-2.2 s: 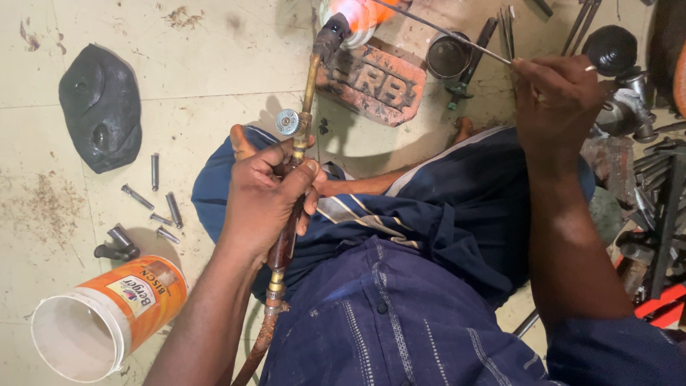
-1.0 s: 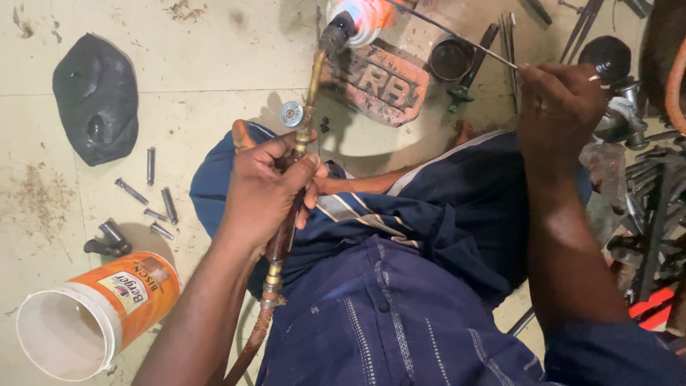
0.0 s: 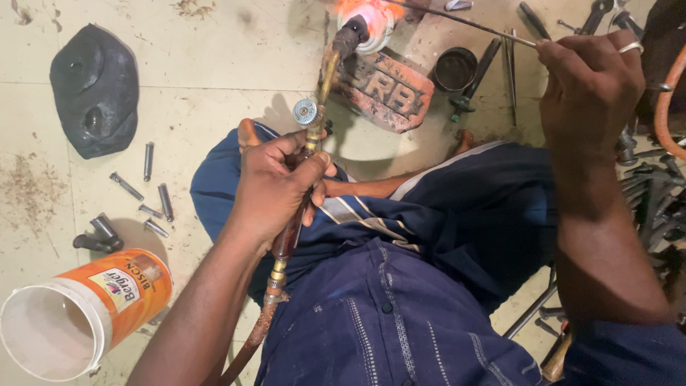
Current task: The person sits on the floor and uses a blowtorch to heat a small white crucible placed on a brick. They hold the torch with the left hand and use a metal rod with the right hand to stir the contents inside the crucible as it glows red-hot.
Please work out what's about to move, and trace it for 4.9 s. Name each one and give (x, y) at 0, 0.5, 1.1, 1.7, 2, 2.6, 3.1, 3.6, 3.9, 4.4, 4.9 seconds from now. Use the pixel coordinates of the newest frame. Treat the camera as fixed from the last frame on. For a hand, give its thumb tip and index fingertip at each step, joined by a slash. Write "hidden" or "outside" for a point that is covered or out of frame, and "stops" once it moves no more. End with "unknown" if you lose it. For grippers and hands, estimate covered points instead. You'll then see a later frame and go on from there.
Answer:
long thin metal stirring rod: (491, 30) (496, 30) (496, 38) (492, 43) (491, 44) (494, 47) (501, 44) stops
left hand: (326, 157)/(329, 165) (326, 154)/(329, 165) (328, 156)/(331, 163) (330, 156)/(335, 148) (331, 156)/(334, 143) (330, 154)/(334, 163) (326, 155)/(330, 166) stops
right hand: (558, 62)/(547, 58) (570, 56)/(553, 61) (571, 72)/(557, 73) (562, 77)/(550, 75) (554, 73)/(548, 75) (551, 73)/(548, 80) (554, 71)/(548, 74) (556, 72)/(547, 72) (559, 70)/(548, 74) (558, 66)/(547, 74) (558, 63)/(550, 71)

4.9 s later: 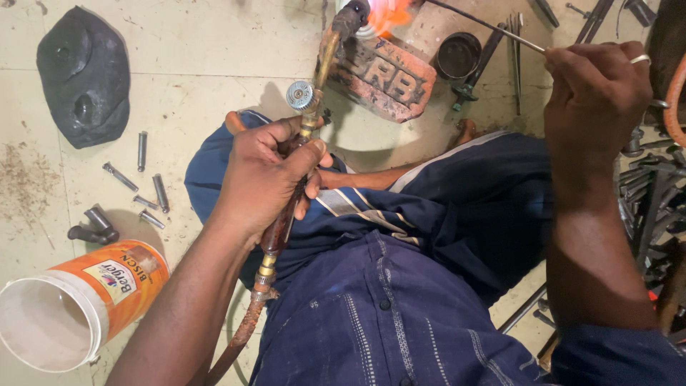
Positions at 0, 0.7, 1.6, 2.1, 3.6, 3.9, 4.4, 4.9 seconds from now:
long thin metal stirring rod: (506, 33) (504, 29) (507, 33) (501, 34) (507, 36) (504, 37) (503, 41) (499, 48)
right hand: (564, 57)/(556, 65) (565, 58)/(552, 59) (572, 68)/(557, 67) (561, 64)/(550, 62) (564, 68)/(557, 73) (563, 71)/(554, 72) (559, 76)/(554, 78) (550, 78)/(549, 77)

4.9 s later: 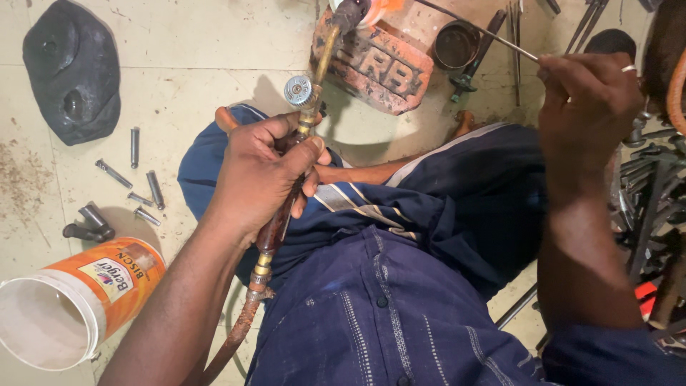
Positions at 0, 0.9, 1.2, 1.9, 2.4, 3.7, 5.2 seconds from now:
long thin metal stirring rod: (497, 39) (493, 43) (491, 45) (494, 35) (495, 30) (503, 20) (495, 44)
right hand: (549, 69)/(549, 68) (533, 76)/(545, 69) (529, 91)/(548, 79) (539, 62)/(547, 66) (553, 67)/(548, 65) (569, 59)/(551, 52) (543, 74)/(547, 73)

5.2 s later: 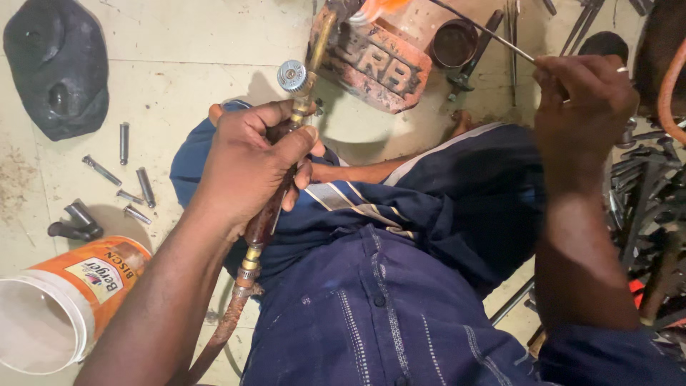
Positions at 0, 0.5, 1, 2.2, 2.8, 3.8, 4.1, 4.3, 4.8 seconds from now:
long thin metal stirring rod: (495, 36) (495, 39) (494, 40) (493, 43) (491, 48) stops
right hand: (543, 67)/(548, 67) (537, 70)/(547, 69) (539, 67)/(540, 71) (531, 78)/(537, 74) (525, 81)/(545, 79) (530, 82)/(538, 82) (528, 83)/(535, 79) (525, 82)/(536, 80) (530, 86)/(543, 81)

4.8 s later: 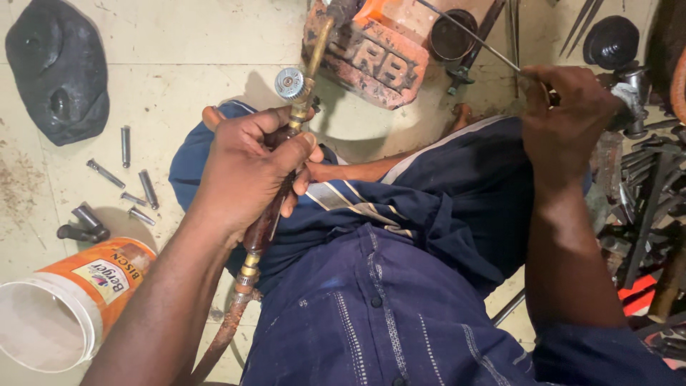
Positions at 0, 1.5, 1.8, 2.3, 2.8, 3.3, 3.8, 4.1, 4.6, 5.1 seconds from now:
brass blowtorch with brown handle and hose: (296, 121) (278, 116) (278, 116) (282, 112) (286, 119) (286, 115) (293, 114) (288, 102) (265, 98) (286, 96)
long thin metal stirring rod: (482, 43) (485, 26) (489, 22) (401, 6) outside outside (572, 55) (556, 66) (552, 50) (518, 38)
left hand: (312, 138)/(314, 152) (293, 128)/(300, 146) (293, 131)/(298, 148) (296, 128)/(301, 148) (291, 141)/(305, 140) (292, 137)/(305, 128) (308, 127)/(305, 152) (300, 117)/(298, 141) (278, 114)/(279, 136) (298, 111)/(300, 131)
right hand: (527, 78)/(540, 73) (543, 62)/(534, 57) (550, 65)/(542, 59) (414, 91)/(401, 66) (273, 100)/(270, 54) (299, 105)/(305, 45) (629, 118)/(638, 103) (623, 117)/(623, 118) (625, 98)/(619, 103) (593, 89)/(576, 93)

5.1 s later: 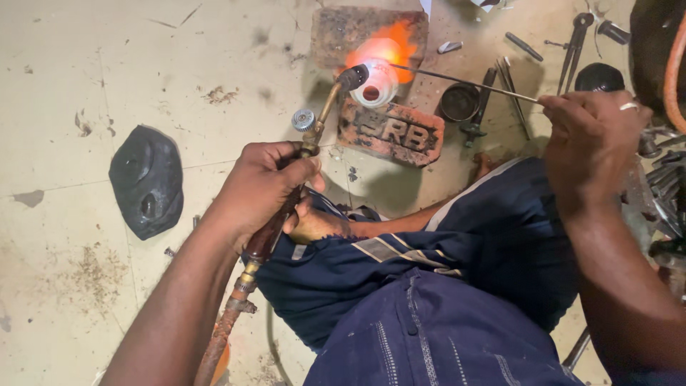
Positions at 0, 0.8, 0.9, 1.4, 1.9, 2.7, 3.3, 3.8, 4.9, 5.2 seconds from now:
left hand: (315, 163)/(318, 178) (315, 164)/(316, 184) (317, 162)/(318, 183) (317, 164)/(317, 181) (316, 163)/(318, 177) (315, 167)/(318, 184) (309, 174)/(314, 181) stops
right hand: (564, 113)/(549, 118) (558, 109)/(543, 111) (557, 108)/(540, 112) (557, 109)/(543, 110) (560, 106)/(541, 107) (564, 105)/(545, 109) (562, 99)/(544, 105) (564, 95)/(542, 103) (558, 91)/(546, 97) (559, 100)/(544, 99)

